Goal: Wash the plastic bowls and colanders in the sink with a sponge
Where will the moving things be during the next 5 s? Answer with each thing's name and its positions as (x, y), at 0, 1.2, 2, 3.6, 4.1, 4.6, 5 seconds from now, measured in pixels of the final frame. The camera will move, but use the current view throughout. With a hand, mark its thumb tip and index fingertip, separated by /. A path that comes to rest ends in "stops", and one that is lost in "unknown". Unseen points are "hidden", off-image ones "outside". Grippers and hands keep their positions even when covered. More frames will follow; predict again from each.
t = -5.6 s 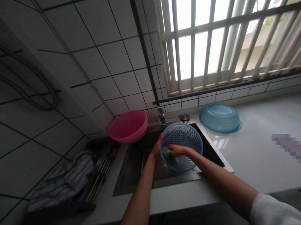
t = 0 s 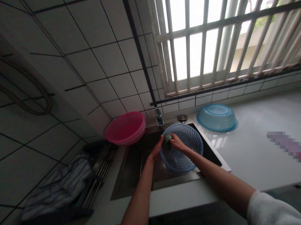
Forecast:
green sponge: (167, 139) (167, 141) (171, 136) (164, 148) (169, 139) (172, 133) (164, 147)
right hand: (170, 140)/(167, 140) (169, 142)/(167, 143) (174, 137)/(170, 136) (167, 151)/(165, 152) (169, 142)/(167, 142) (172, 135)/(170, 135) (166, 149)/(166, 150)

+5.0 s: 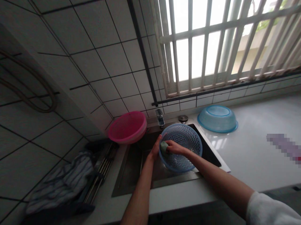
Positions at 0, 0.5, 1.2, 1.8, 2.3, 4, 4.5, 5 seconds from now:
green sponge: (164, 147) (164, 150) (164, 149) (167, 142) (170, 136) (173, 133) (168, 139) (165, 148)

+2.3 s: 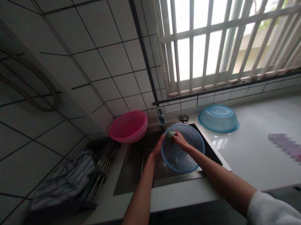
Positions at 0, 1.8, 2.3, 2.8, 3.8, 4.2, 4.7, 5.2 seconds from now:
green sponge: (171, 135) (174, 133) (169, 138) (166, 147) (169, 136) (175, 132) (165, 149) (165, 147)
right hand: (171, 138)/(171, 139) (172, 133)/(172, 135) (170, 141)/(169, 143) (165, 150)/(167, 151) (170, 139)/(169, 140) (174, 134)/(173, 136) (167, 152)/(167, 153) (166, 149)/(167, 150)

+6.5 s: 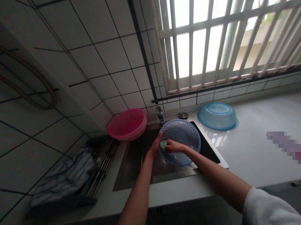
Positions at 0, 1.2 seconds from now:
green sponge: (163, 145) (174, 129)
right hand: (165, 147)/(166, 149) (170, 130)/(171, 133)

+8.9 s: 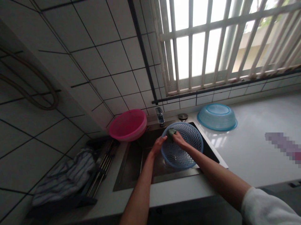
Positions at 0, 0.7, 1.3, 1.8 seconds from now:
green sponge: (169, 136) (172, 131) (174, 130) (169, 135)

